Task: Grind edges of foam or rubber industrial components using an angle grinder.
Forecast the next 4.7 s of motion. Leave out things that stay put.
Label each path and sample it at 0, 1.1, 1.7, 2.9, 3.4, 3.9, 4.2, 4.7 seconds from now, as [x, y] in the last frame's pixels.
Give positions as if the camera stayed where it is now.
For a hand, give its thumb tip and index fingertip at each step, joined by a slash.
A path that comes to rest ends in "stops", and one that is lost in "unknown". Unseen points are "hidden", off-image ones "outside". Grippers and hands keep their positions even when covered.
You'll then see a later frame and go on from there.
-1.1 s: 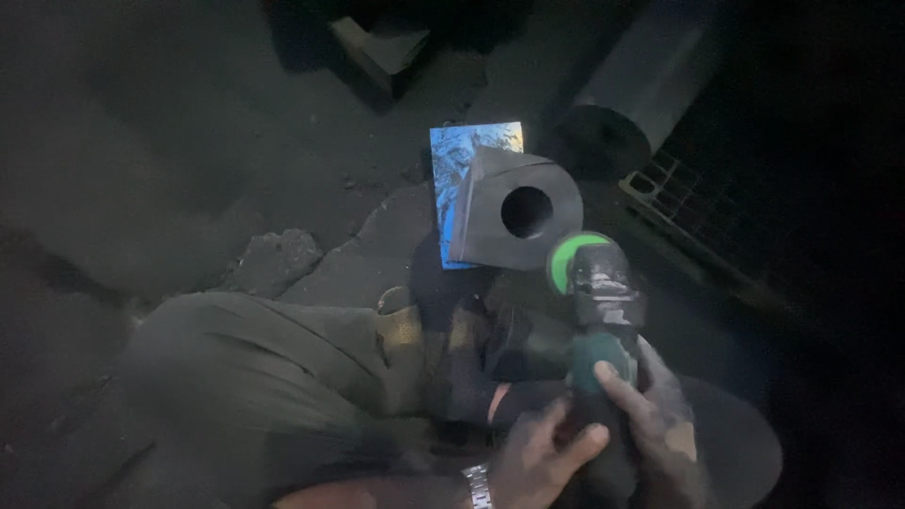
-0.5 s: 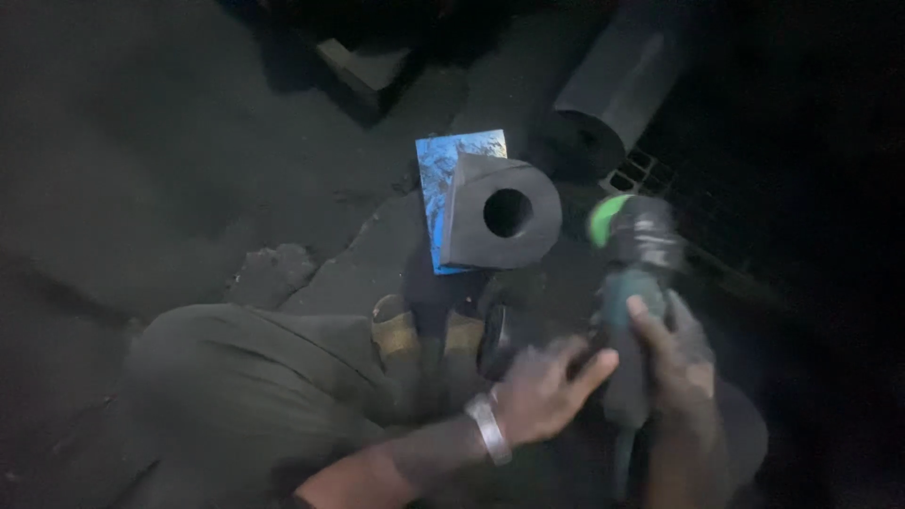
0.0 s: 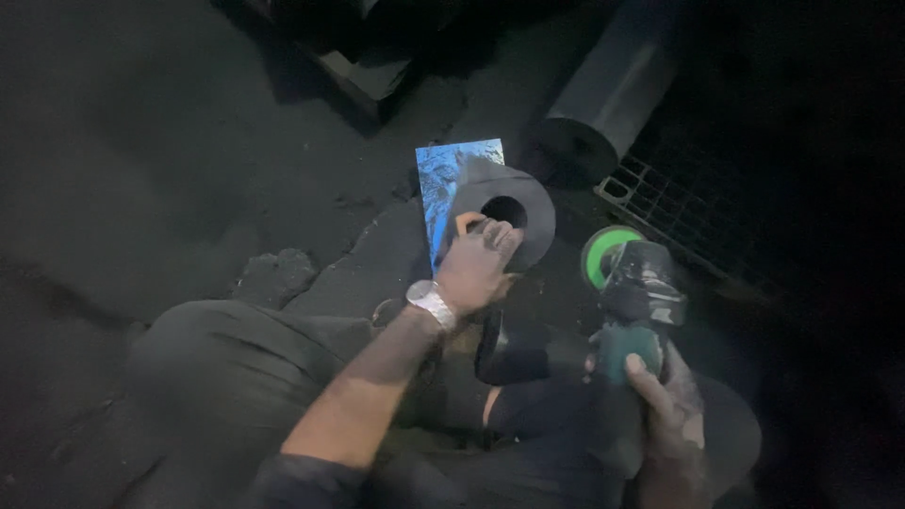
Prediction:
angle grinder with green disc: [635, 328] [537, 325] [571, 325] [592, 337] [586, 339] [573, 347] [521, 325] [531, 332]
left hand: [509, 274]/[511, 227] [553, 419]/[552, 393] [568, 414]/[571, 401] [582, 426]/[581, 427] [581, 429]/[581, 422] [565, 486]/[569, 432] [543, 423]/[542, 390] [551, 458]/[562, 417]
right hand: [630, 354]/[614, 334] [548, 349]/[554, 326] [566, 350]/[568, 327] [583, 355]/[582, 343] [579, 360]/[577, 345] [562, 368]/[566, 353] [528, 355]/[533, 325] [537, 354]/[553, 339]

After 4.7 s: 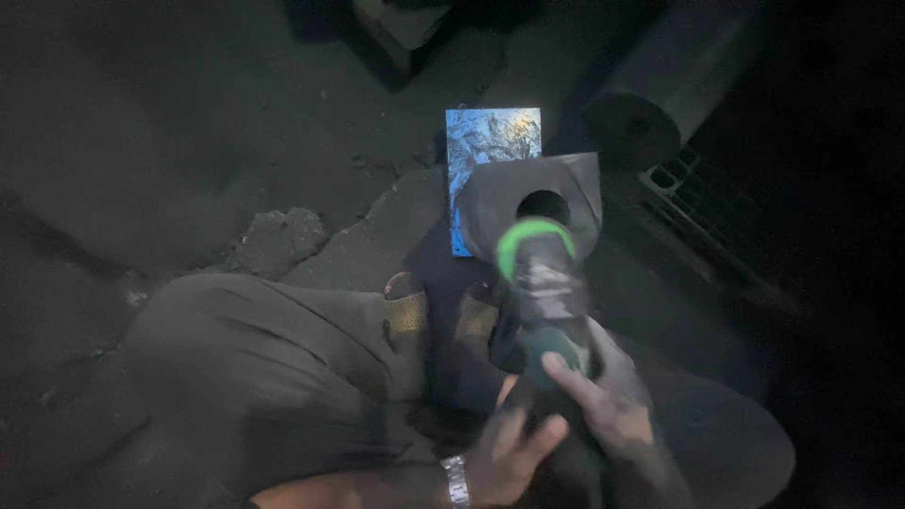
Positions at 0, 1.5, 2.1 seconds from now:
angle grinder with green disc: [552, 325] [648, 374] [639, 331]
left hand: [566, 458]/[577, 415] [518, 278]/[535, 232] [549, 335]/[547, 294]
right hand: [558, 350]/[573, 333] [641, 411]/[638, 386] [640, 338]/[626, 333]

